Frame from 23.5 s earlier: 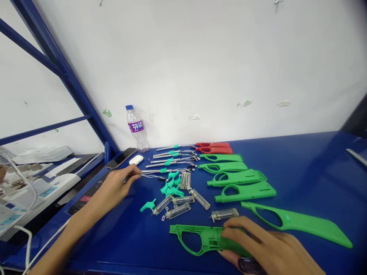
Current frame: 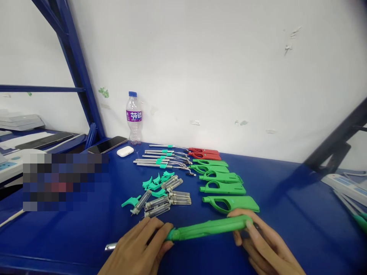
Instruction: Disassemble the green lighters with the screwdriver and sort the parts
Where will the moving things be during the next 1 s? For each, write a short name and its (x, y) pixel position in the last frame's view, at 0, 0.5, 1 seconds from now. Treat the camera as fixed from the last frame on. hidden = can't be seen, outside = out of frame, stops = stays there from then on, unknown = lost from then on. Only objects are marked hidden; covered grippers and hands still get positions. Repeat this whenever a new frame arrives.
green utility lighter: hidden (201, 235) (199, 248)

